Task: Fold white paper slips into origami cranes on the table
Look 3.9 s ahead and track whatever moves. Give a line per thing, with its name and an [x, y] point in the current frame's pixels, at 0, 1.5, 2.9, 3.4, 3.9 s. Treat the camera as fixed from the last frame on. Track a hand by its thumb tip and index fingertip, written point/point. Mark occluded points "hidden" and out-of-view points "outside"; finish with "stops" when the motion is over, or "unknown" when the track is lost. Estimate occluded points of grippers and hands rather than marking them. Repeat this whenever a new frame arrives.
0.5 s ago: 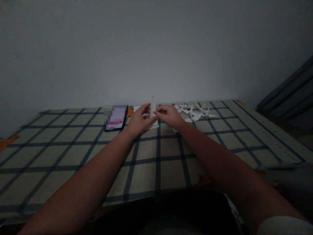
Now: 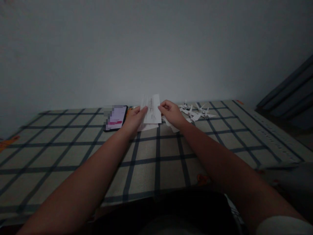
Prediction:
white printed paper slip: [151, 109] [151, 102] [150, 109] [151, 109] [152, 114]
left hand: [148, 108]/[150, 108] [137, 99]/[146, 102] [152, 113]/[150, 108] [152, 112]/[150, 109] [150, 109]/[149, 107]

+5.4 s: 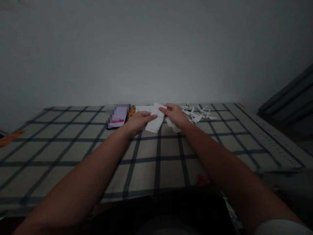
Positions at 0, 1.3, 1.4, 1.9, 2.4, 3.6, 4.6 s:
white printed paper slip: [156, 117] [157, 117] [156, 118] [152, 115] [151, 115] [150, 115] [148, 113]
left hand: [158, 117]/[158, 118] [158, 116]/[156, 120] [159, 118]/[157, 121] [156, 113]/[154, 115] [156, 117]/[155, 117] [156, 116]/[155, 116] [155, 112]/[154, 111]
right hand: [158, 108]/[161, 112] [159, 108]/[164, 114] [159, 108]/[164, 114] [157, 112]/[158, 115] [156, 114]/[157, 116] [158, 110]/[159, 114] [156, 114]/[159, 120]

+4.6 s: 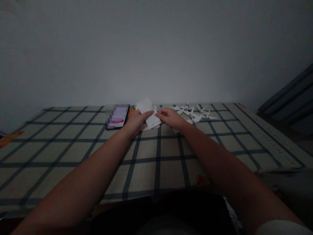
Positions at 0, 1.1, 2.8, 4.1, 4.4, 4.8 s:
white printed paper slip: [148, 113] [147, 112] [137, 108] [156, 115] [157, 113] [156, 112]
left hand: [155, 112]/[153, 111] [154, 112]/[153, 108] [144, 101]/[141, 102] [150, 111]/[150, 110] [146, 108]/[147, 107] [142, 105]/[142, 103]
right hand: [156, 114]/[159, 120] [156, 113]/[158, 117] [158, 113]/[159, 115] [160, 109]/[160, 110] [161, 107]/[162, 108] [161, 107]/[162, 108]

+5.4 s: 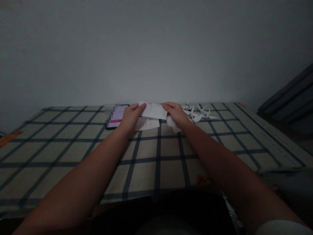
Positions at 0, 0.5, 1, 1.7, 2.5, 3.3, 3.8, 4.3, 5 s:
white printed paper slip: [153, 110] [151, 110] [150, 109] [150, 109] [153, 99] [154, 99] [154, 106] [154, 109] [148, 104]
left hand: [147, 104]/[147, 108] [144, 105]/[145, 103] [142, 106]/[141, 101] [142, 106]/[141, 101] [144, 103]/[142, 103] [144, 104]/[142, 105] [146, 106]/[146, 102] [149, 108]/[148, 105] [141, 105]/[137, 100]
right hand: [161, 105]/[159, 106] [164, 107]/[160, 103] [160, 109]/[156, 105] [160, 112]/[155, 106] [163, 102]/[163, 109] [163, 103]/[165, 109] [158, 108]/[165, 111] [164, 103]/[166, 112] [161, 111]/[157, 102]

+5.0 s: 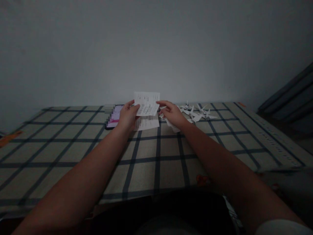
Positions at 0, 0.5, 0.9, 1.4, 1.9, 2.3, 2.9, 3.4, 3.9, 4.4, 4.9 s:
white printed paper slip: [147, 104] [153, 98] [152, 102] [153, 106] [153, 104] [154, 105] [152, 105] [151, 109] [152, 110] stops
left hand: [141, 105]/[136, 100] [143, 103]/[144, 101] [148, 107]/[143, 103] [152, 110]/[151, 107] [153, 111]/[152, 108] [152, 111]/[151, 110] [154, 114]/[153, 111] [157, 117]/[155, 110] [156, 116]/[156, 113] [155, 113]/[152, 110] [155, 112]/[153, 110]
right hand: [160, 111]/[157, 102] [163, 102]/[165, 104] [161, 104]/[163, 103] [159, 108]/[161, 97] [157, 111]/[157, 100] [158, 109]/[160, 113] [156, 111]/[159, 113] [156, 114]/[157, 113] [156, 115]/[158, 116] [156, 115]/[159, 117] [157, 113]/[159, 105]

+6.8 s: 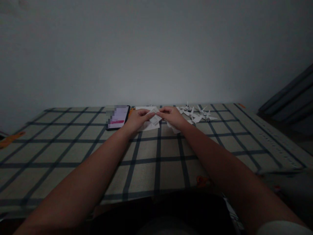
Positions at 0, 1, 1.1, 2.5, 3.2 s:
left hand: [156, 113]/[154, 116] [157, 119]/[154, 119] [157, 118]/[153, 119] [156, 117]/[154, 118] [154, 119]/[155, 119]

